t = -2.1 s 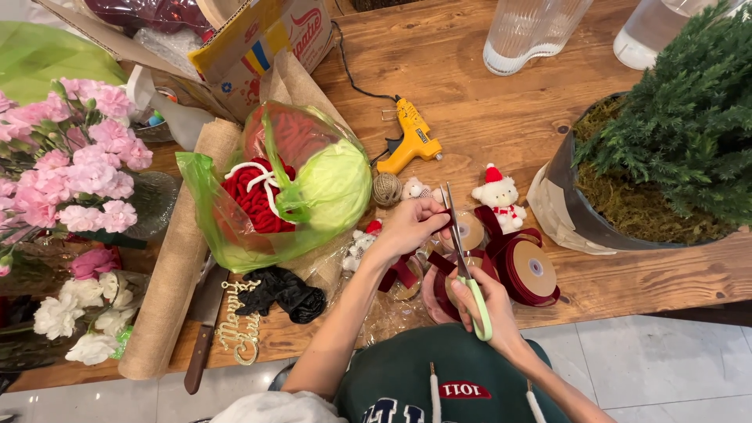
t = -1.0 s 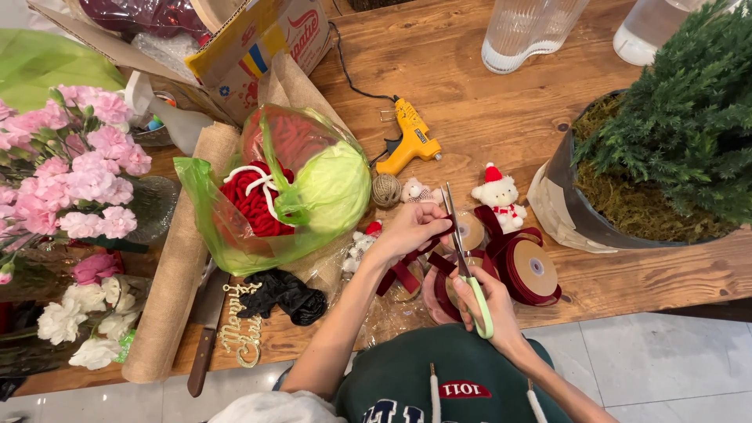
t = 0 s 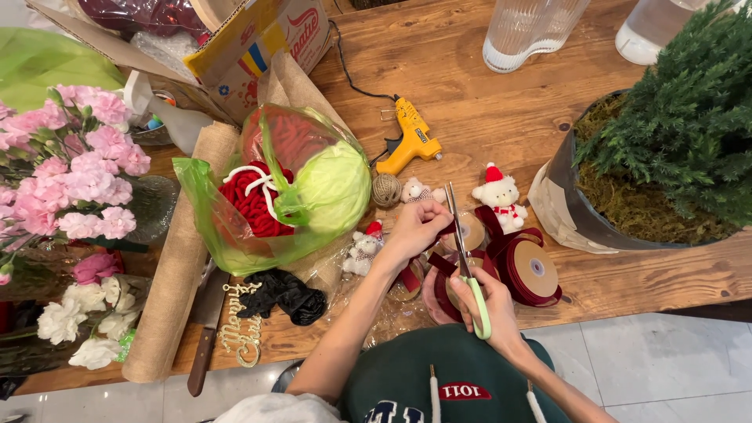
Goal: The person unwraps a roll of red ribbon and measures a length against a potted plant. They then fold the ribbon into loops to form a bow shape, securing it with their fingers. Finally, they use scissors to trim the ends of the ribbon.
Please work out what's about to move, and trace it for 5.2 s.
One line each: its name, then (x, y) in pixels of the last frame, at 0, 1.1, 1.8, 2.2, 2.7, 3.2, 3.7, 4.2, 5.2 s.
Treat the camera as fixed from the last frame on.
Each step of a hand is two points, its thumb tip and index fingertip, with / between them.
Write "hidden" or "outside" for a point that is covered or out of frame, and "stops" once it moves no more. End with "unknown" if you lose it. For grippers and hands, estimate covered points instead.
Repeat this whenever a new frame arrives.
dark red velvet ribbon bow: (429, 243) (425, 247) (419, 251) (415, 250) (413, 251) (412, 250) (411, 249) (423, 246) (438, 252)
left hand: (451, 219)/(455, 222) (453, 223)/(452, 229) (446, 223)/(442, 228) (443, 224)/(437, 231) (442, 228)/(444, 229) (443, 230)/(444, 232) (440, 229)/(441, 231) (446, 239)/(438, 214) (450, 243)/(443, 228)
right hand: (452, 281)/(450, 284) (453, 282)/(452, 285) (452, 287)/(451, 288) (449, 289)/(449, 290) (456, 280)/(445, 283) (453, 287)/(449, 284) (452, 292)/(452, 287) (473, 269)/(470, 259) (474, 240)/(465, 236)

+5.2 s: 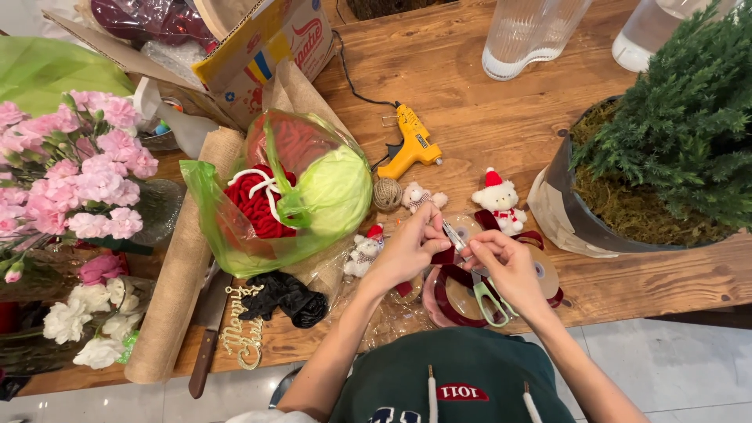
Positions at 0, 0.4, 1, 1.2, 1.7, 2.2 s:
dark red velvet ribbon bow: (437, 254) (438, 254) (437, 252) (441, 251) (443, 251) (453, 252)
right hand: (472, 242)/(464, 238) (463, 245)/(453, 248) (471, 242)/(464, 242) (465, 241)/(456, 236) (467, 246)/(468, 266) (464, 252)/(457, 255)

